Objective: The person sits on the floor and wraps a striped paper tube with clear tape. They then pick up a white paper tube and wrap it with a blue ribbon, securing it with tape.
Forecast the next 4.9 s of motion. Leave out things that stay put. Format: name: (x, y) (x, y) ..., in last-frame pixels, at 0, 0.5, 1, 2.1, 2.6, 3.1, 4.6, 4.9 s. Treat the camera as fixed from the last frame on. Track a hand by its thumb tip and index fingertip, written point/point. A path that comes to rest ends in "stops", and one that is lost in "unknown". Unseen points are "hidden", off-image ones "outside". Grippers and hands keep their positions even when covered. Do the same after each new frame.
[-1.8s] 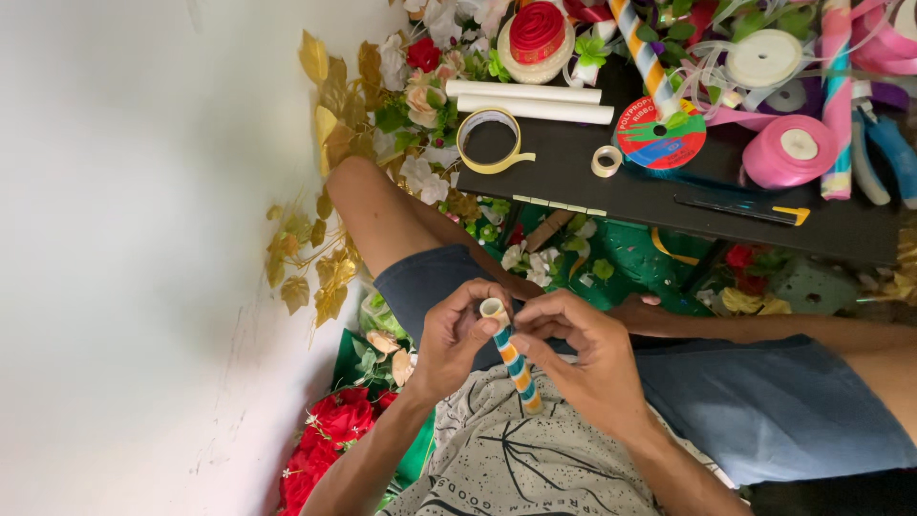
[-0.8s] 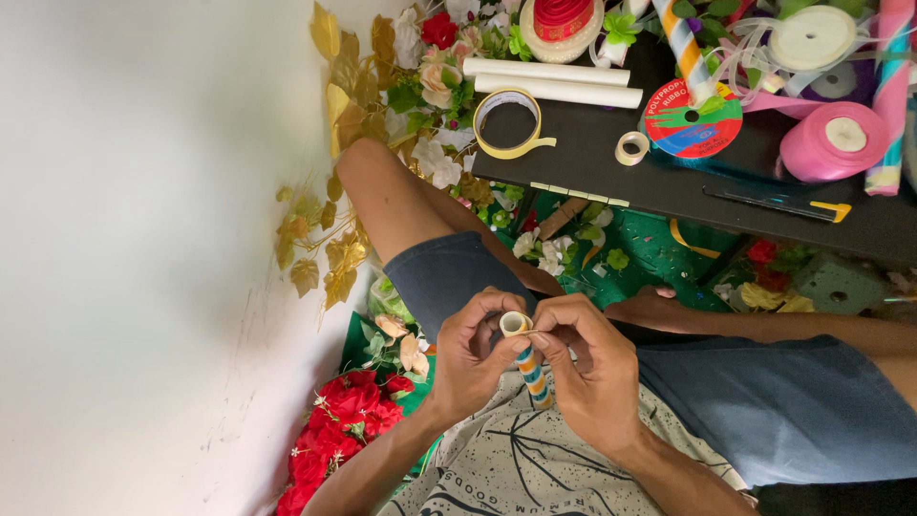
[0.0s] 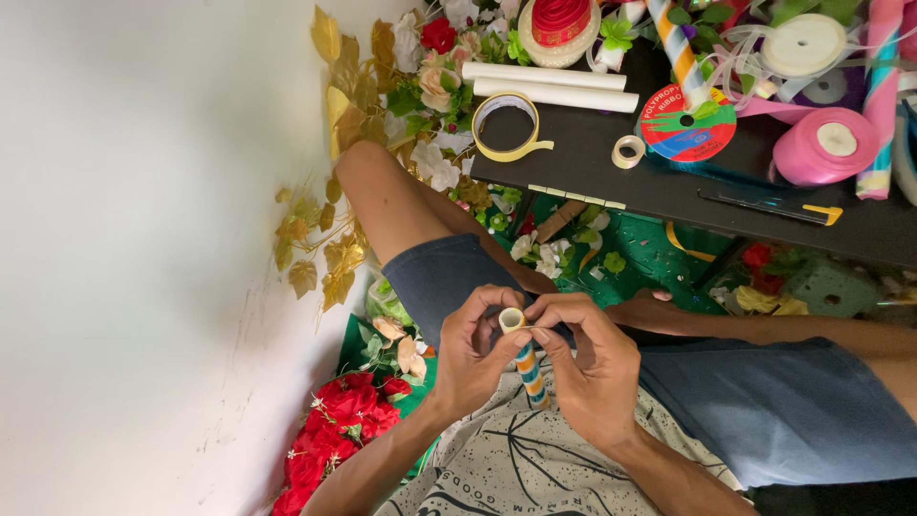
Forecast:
teal and orange striped tube: (527, 363) (527, 363) (530, 364) (537, 365) (540, 360) (540, 357) (513, 336) (516, 337)
small piece of tape: hidden hidden hidden hidden hidden (622, 207) (612, 205) (525, 281)
left hand: (527, 330)/(520, 316) (526, 329)/(519, 312) (534, 333)/(526, 314) (544, 341)/(541, 308) (532, 319)/(526, 275) (539, 316)/(552, 293) (491, 278)/(511, 280) (497, 279)/(515, 278)
right hand: (541, 329)/(534, 325) (541, 324)/(536, 325) (547, 322)/(538, 323) (546, 317)/(551, 320) (542, 308)/(524, 288) (537, 302)/(519, 265) (620, 209)/(614, 219) (527, 285)/(529, 285)

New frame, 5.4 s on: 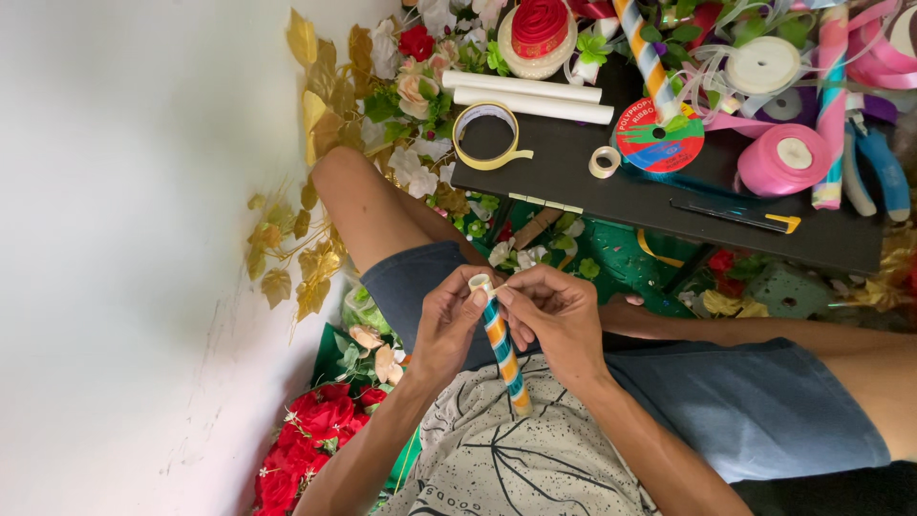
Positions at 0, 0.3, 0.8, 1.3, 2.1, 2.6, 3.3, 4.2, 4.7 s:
teal and orange striped tube: (502, 345) (503, 346) (504, 346) (504, 348) (508, 351) (509, 351) (516, 350) (492, 307) (480, 283)
left hand: (484, 288)/(498, 283) (488, 289)/(500, 282) (492, 294)/(502, 285) (491, 296)/(507, 289) (498, 298)/(517, 296) (491, 298)/(510, 290) (504, 298)/(517, 271) (459, 255)/(457, 248) (437, 241)/(452, 232)
right hand: (501, 292)/(497, 293) (500, 293)/(498, 294) (497, 294)/(500, 289) (537, 283)/(529, 267) (513, 290)/(508, 296) (516, 286)/(511, 292) (532, 285)/(517, 279) (496, 307)/(487, 314) (500, 303)/(489, 321)

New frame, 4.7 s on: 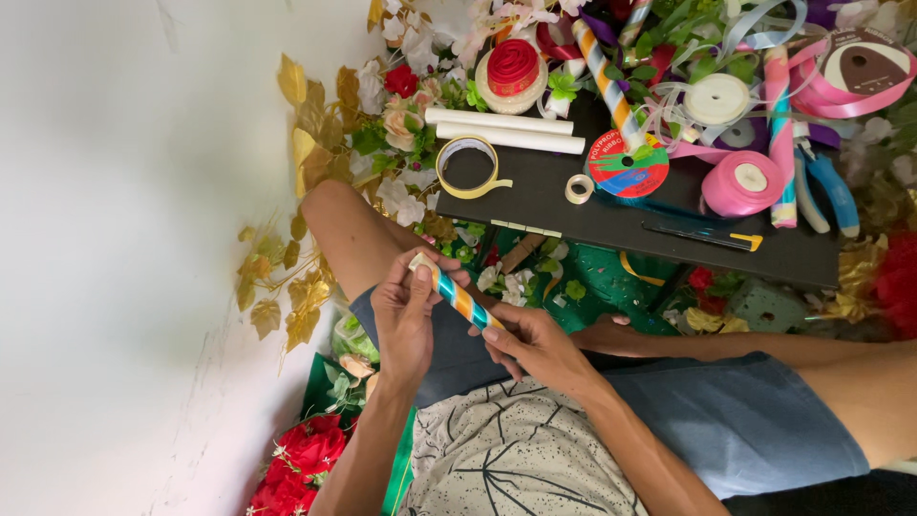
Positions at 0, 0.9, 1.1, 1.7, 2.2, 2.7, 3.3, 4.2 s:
teal and orange striped tube: (467, 307) (437, 273) stops
left hand: (425, 267)/(438, 258) (371, 249)/(376, 237) (373, 251)/(379, 238) (370, 253)/(376, 236) (372, 258)/(377, 241) (373, 261)/(378, 243) (378, 252)/(379, 239) (377, 249)/(381, 239)
right hand: (487, 326)/(477, 343) (502, 312)/(497, 287) (507, 306)/(504, 286) (512, 302)/(504, 287) (513, 298)/(504, 288) (514, 296)/(503, 293) (505, 302)/(498, 291) (513, 297)/(503, 310)

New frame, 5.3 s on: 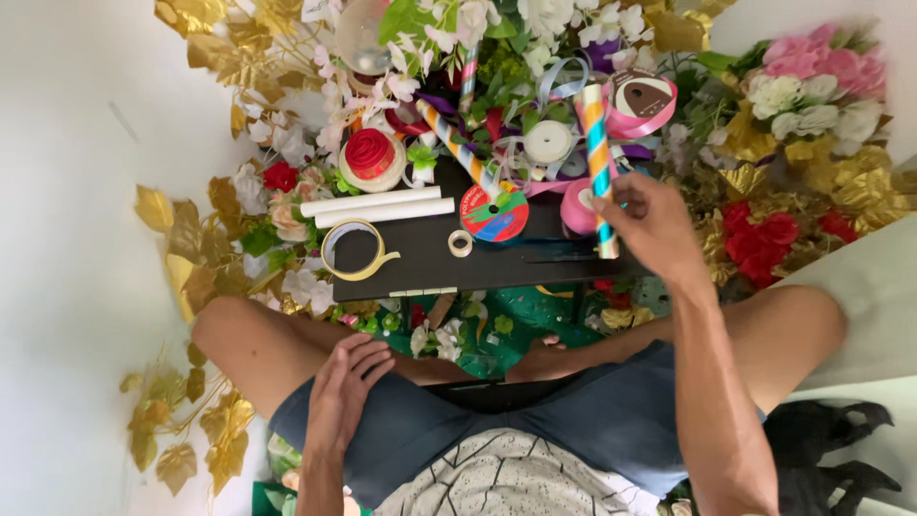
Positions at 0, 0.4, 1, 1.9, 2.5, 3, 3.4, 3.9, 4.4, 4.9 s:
teal and orange striped tube: (599, 169) (609, 146) (615, 147) (601, 148) stops
white paper tube: (384, 214) (384, 214) (384, 214) (384, 214) (384, 214) (384, 214) (384, 214) (384, 214) (384, 214) (375, 196)
white paper tube: (371, 201) (371, 201) (371, 201) (371, 201) (371, 201) (371, 201) (371, 201) (371, 201) (371, 201) (355, 191)
small clear tape roll: (460, 244) (460, 244) (460, 244) (460, 244) (460, 244) (460, 244) (457, 240) (425, 231) stops
blue ribbon strip: (552, 248) (552, 248) (552, 248) (552, 248) (537, 243) (492, 262) (493, 293) (487, 299) stops
left hand: (343, 348)/(372, 335) (348, 346)/(372, 335) (350, 347)/(372, 336) (349, 348)/(371, 337) (349, 349)/(371, 337) (384, 340)/(393, 329) (461, 271)/(460, 266) (431, 247)/(428, 234) (438, 207)/(441, 195) (425, 194)/(437, 182)
right hand: (591, 204)/(594, 202) (607, 165)/(617, 169) (619, 156)/(626, 164) (582, 165)/(581, 161) (549, 239)/(557, 240) (501, 292)/(500, 282) (500, 314)/(485, 303) (497, 326)/(485, 323) stops

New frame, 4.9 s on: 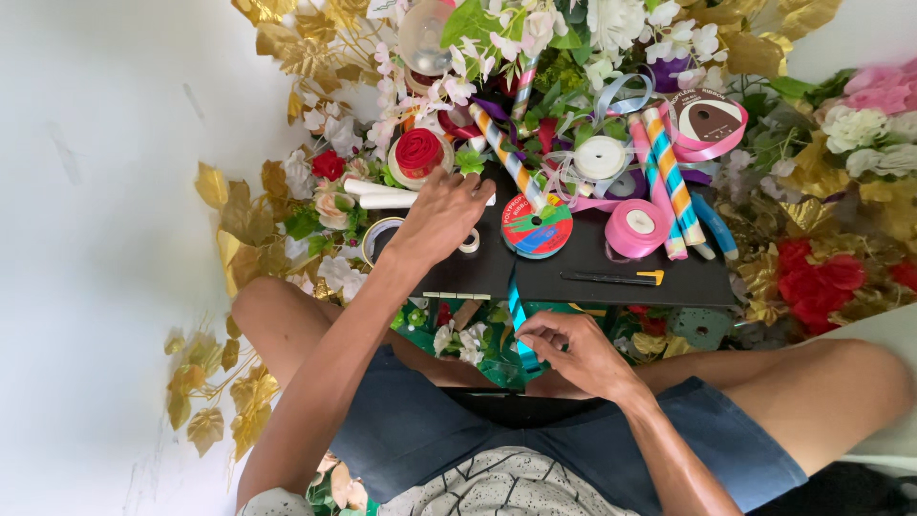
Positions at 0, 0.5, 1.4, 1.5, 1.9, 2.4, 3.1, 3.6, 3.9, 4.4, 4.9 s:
white paper tube: (423, 201) (408, 256) (438, 412) (435, 420) (412, 447) (348, 479) (379, 422) (400, 367) (352, 386) (381, 358) (427, 368)
red-labelled spool of blue ribbon: (537, 224) (537, 224) (533, 235) (537, 235) (561, 229) stops
blue ribbon strip: (519, 318) (513, 321) (486, 316) (487, 315) (484, 331) (461, 349) (451, 369) (465, 376) (425, 404) (486, 345) (434, 367)
orange and silver striped tube: (509, 158) (509, 158) (509, 158) (509, 158) (505, 165) (496, 174) stops
left hand: (472, 204)/(486, 193) (462, 229)/(470, 203) (475, 358)/(471, 357) (473, 367)/(470, 364) (455, 392)/(458, 390) (403, 439)/(400, 437) (451, 379)/(446, 393) (455, 361)/(452, 349) (373, 331)/(383, 319) (335, 332)/(362, 320) (405, 325)/(414, 315)
right hand: (530, 341)/(515, 340) (523, 329)/(500, 313) (517, 273)/(531, 237) (520, 273)/(540, 239) (544, 266)/(566, 231) (556, 261)/(574, 223) (423, 371)/(421, 360) (456, 368)/(440, 363) (432, 405)/(429, 408) (447, 423)/(394, 408) (438, 359)/(428, 363)

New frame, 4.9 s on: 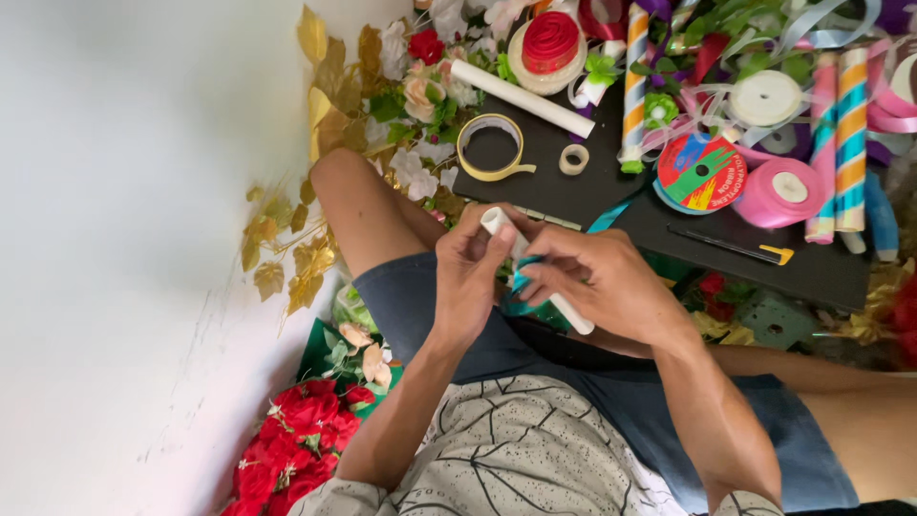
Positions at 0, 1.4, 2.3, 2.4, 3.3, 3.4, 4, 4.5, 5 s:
white paper tube: (537, 271) (545, 301) (534, 296) (523, 301) (516, 319) (515, 322) (517, 347) (509, 358) (522, 357)
blue ribbon strip: (527, 275) (536, 242) (571, 263) (563, 266) (550, 274) (550, 275) (539, 269) (537, 273) (544, 276)
small piece of tape: (573, 225) (573, 225) (573, 225) (573, 225) (562, 217) (564, 212) (521, 258) (520, 261) (545, 264)
left hand: (509, 223)/(519, 216) (543, 254)/(538, 201) (532, 254)/(540, 233) (516, 251)/(525, 232) (512, 256)/(524, 243) (514, 259)/(526, 248) (539, 278)/(554, 270) (535, 282)/(554, 274) (545, 287)/(563, 280)
right hand: (533, 269)/(521, 269) (541, 237)/(531, 215) (569, 214)/(563, 186) (633, 173)/(628, 164) (589, 214)/(580, 229) (590, 211)/(580, 224) (567, 261)/(545, 269) (566, 274)/(544, 263) (558, 268)/(544, 254)

